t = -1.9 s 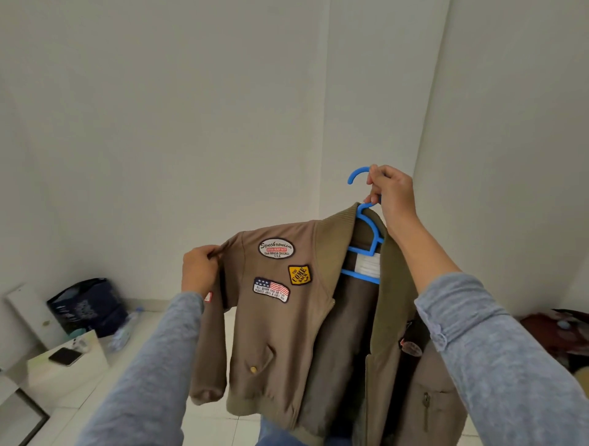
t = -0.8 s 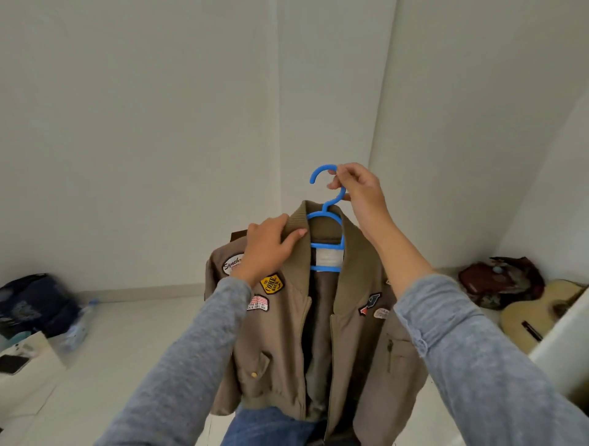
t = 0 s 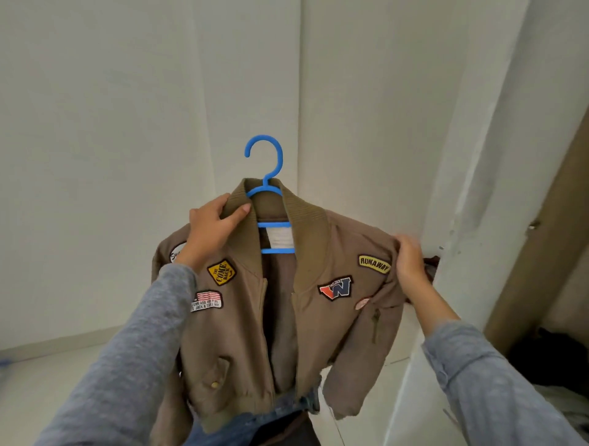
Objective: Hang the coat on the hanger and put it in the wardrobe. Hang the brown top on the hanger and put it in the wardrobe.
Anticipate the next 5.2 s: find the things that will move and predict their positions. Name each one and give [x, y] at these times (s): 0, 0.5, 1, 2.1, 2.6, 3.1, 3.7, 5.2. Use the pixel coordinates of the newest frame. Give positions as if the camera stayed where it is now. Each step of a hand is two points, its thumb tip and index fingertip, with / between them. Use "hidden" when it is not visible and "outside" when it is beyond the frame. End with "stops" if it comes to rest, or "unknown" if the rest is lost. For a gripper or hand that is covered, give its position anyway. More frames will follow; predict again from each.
tan jacket with patches: [276, 303] [454, 392] outside outside outside outside outside outside
blue plastic hanger: [267, 200] [445, 216] outside outside outside outside outside outside
left hand: [249, 201]/[247, 206] [422, 213]/[408, 220] outside outside outside outside outside outside
right hand: [390, 237]/[384, 244] [491, 243]/[483, 239] outside outside outside outside outside outside

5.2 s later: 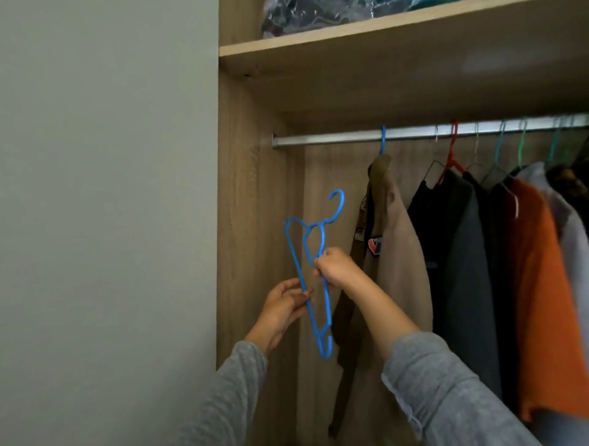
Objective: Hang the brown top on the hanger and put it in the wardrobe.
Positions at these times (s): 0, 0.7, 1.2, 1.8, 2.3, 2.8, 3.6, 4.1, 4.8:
blue plastic hanger: [313, 253] outside hidden hidden hidden hidden hidden hidden hidden
left hand: [305, 299]/[302, 283] outside unknown
right hand: [319, 264]/[315, 272] outside unknown

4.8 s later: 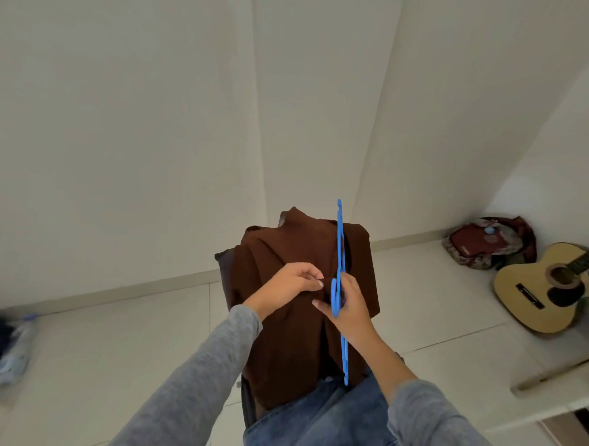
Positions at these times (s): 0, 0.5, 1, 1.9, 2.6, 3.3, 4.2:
blue plastic hanger: [341, 290] [362, 308] [386, 334] [391, 281] [448, 265] [415, 209] [485, 224]
dark brown long-sleeved top: [299, 308] [304, 306] [317, 304] [335, 339] [370, 344] [358, 297] [355, 289]
left hand: [322, 284]/[325, 282] [277, 243]/[276, 221] [292, 230]/[298, 230] [323, 279]/[307, 308] [382, 250]/[406, 247] [359, 112]/[363, 114] [314, 204]/[309, 204]
right hand: [315, 300]/[326, 278] [349, 314]/[346, 311] [374, 345]/[372, 329] [379, 270]/[388, 289] [424, 258]/[435, 277] [370, 214]/[389, 230] [468, 190]/[478, 210]

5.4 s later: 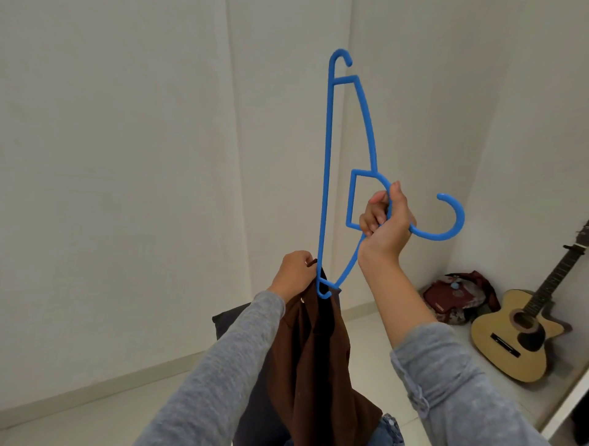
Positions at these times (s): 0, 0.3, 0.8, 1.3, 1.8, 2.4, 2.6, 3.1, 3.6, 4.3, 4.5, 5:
blue plastic hanger: [361, 198] [358, 233] [357, 232] [335, 292] [335, 309] [349, 313] [367, 319] [531, 312] outside hidden hidden hidden
dark brown long-sleeved top: [318, 368] [318, 358] [326, 354] [311, 370] [313, 387] [331, 405] [343, 412] [467, 441] outside hidden hidden hidden
left hand: [313, 262]/[309, 270] [314, 253]/[305, 263] [313, 238]/[307, 247] [252, 241]/[252, 247] [251, 255]/[248, 259] [296, 308]/[298, 306] [312, 312]/[315, 312] [458, 275]/[443, 278] outside unknown
right hand: [392, 183]/[374, 202] [379, 221]/[368, 244] [381, 223]/[369, 245] [346, 277]/[343, 299] [328, 297]/[340, 322] [344, 285]/[352, 307] [364, 290]/[371, 308] [529, 269]/[545, 293] outside unknown

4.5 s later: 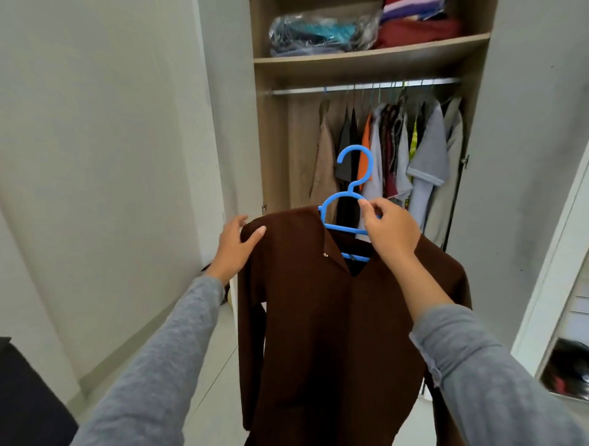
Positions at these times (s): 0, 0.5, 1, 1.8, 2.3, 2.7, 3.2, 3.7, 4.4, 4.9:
blue plastic hanger: [345, 216] [360, 217] [356, 226] [323, 206] [315, 212] [319, 212] [329, 231] [315, 200] [299, 147] [295, 127]
dark brown long-sleeved top: [336, 340] [344, 337] [348, 349] [317, 330] [316, 327] [324, 333] [317, 345] [330, 284] [299, 216] [296, 188]
left hand: [264, 229]/[252, 217] [242, 241]/[246, 239] [252, 245]/[254, 230] [271, 209]/[267, 219] [265, 217]/[267, 221] [270, 217]/[270, 219] [314, 265]/[296, 240] [380, 285]/[332, 248] [321, 200]/[305, 187] [306, 172]/[300, 160]
right hand: [364, 198]/[367, 220] [380, 198]/[384, 219] [373, 205]/[375, 224] [398, 235]/[410, 218] [424, 250]/[419, 245] [378, 232]/[376, 228] [352, 247]/[363, 258] [323, 209]/[326, 219] [303, 155]/[302, 161] [297, 132]/[295, 134]

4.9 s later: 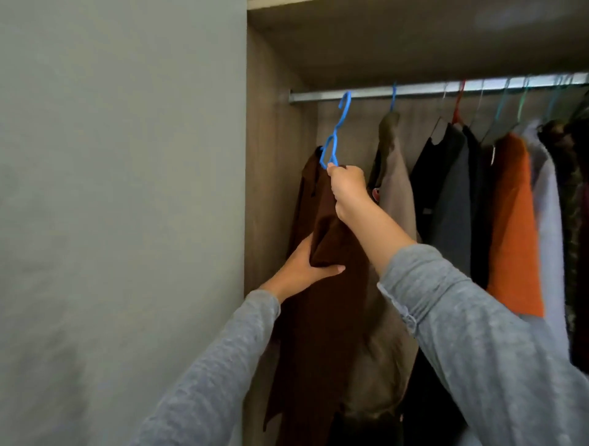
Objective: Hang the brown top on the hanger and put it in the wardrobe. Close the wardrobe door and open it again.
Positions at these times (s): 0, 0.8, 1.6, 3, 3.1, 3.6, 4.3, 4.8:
blue plastic hanger: [329, 152] [336, 126] stops
dark brown long-sleeved top: [318, 303] [334, 214] [325, 226] hidden hidden hidden [368, 280] [368, 280]
left hand: [346, 266]/[333, 231] [344, 197]/[342, 173] [339, 255]/[347, 254] unknown
right hand: [331, 164]/[327, 169] [336, 135]/[334, 140] [344, 206]/[346, 197] unknown

